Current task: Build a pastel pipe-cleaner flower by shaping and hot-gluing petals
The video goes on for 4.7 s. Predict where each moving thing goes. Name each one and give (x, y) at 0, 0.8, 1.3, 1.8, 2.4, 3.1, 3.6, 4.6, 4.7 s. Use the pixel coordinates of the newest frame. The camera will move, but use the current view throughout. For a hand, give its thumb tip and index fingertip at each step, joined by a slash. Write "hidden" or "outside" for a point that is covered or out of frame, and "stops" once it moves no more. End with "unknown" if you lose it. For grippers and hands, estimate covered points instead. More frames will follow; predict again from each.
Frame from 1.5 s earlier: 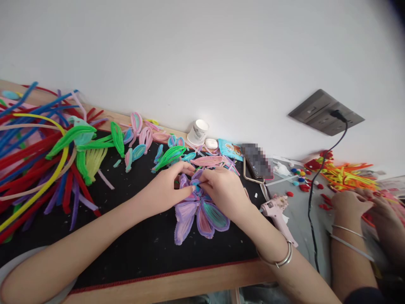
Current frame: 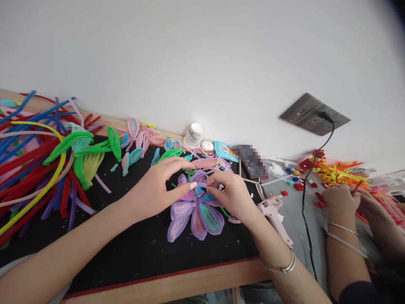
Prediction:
left hand: (194, 184)/(196, 170) (203, 179)/(205, 177) (199, 180)/(200, 187) (201, 184)/(203, 187) (195, 172)/(193, 169) (194, 187)/(199, 171) (190, 186)/(199, 178) (196, 183)/(198, 180) (196, 183)/(199, 180)
right hand: (209, 187)/(207, 190) (215, 182)/(210, 185) (217, 184)/(212, 189) (216, 182)/(214, 188) (209, 178)/(208, 184) (199, 182)/(198, 187) (201, 182)/(197, 184) (198, 187)/(200, 192) (198, 188)/(199, 192)

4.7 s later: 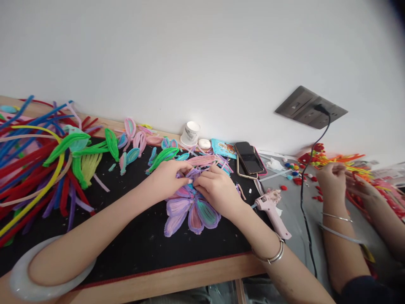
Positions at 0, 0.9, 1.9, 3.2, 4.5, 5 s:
pink hot glue gun: (271, 210) (271, 210) (271, 210) (271, 210) (284, 220) (280, 215)
left hand: (192, 179)/(195, 177) (188, 176)/(193, 176) (190, 176)/(195, 178) (190, 176)/(197, 173) (134, 150)/(139, 145) unknown
right hand: (195, 184)/(196, 189) (194, 189)/(199, 193) (195, 191)/(199, 195) (197, 178)/(195, 181) (298, 210)/(288, 207) (289, 214)/(278, 209)

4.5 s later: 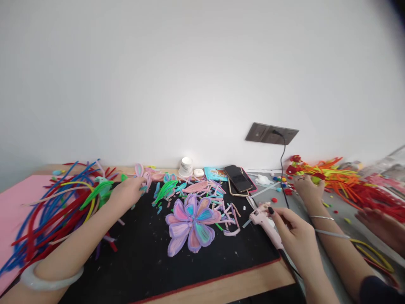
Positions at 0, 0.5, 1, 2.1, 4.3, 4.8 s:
pink hot glue gun: (266, 224) (267, 222) (266, 215) (259, 221) stops
scissors with red and yellow handles: hidden hidden hidden hidden (293, 219) (240, 240)
teal petal with pink rim: (140, 187) hidden hidden (129, 178) (144, 186) (193, 221)
right hand: (273, 213)/(269, 213) (273, 220)/(266, 218) (256, 216)/(253, 226) (228, 218)/(229, 213) (288, 217)/(293, 224) (235, 241)/(242, 250)

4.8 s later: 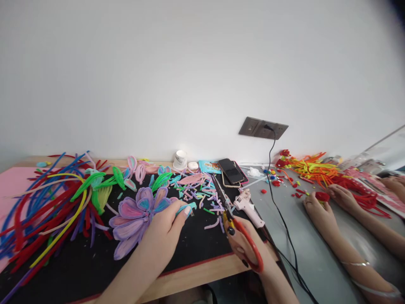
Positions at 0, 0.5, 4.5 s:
scissors with red and yellow handles: (230, 225) (225, 229) (213, 228)
teal petal with pink rim: (187, 209) (200, 204) (201, 206)
left hand: (188, 208)/(189, 218) (205, 202)/(204, 212) (204, 186)/(200, 194)
right hand: (225, 225)/(231, 234) (228, 245)/(223, 235) (314, 174)/(300, 160)

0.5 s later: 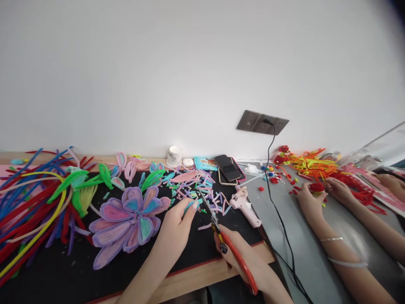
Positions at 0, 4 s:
scissors with red and yellow handles: (218, 232) (209, 226)
left hand: (198, 203)/(197, 214) (196, 185)/(192, 194)
right hand: (221, 251)/(216, 238) (314, 171)/(300, 156)

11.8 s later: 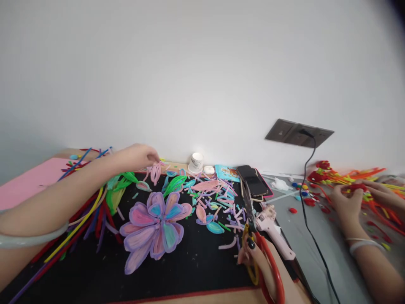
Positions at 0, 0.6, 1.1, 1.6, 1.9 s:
scissors with red and yellow handles: (252, 232) (239, 232) (229, 235) stops
pink and light-blue petal: (156, 162) (166, 167) (214, 193) (216, 199) (217, 199)
left hand: (154, 165)/(158, 166) (170, 174)/(170, 172) (219, 194)/(213, 201) (225, 200)/(213, 207) (224, 200)/(212, 208)
right hand: (344, 211)/(310, 209) (368, 170)/(349, 184) (368, 195)/(353, 184) (384, 195)/(349, 188) (380, 204)/(377, 205)

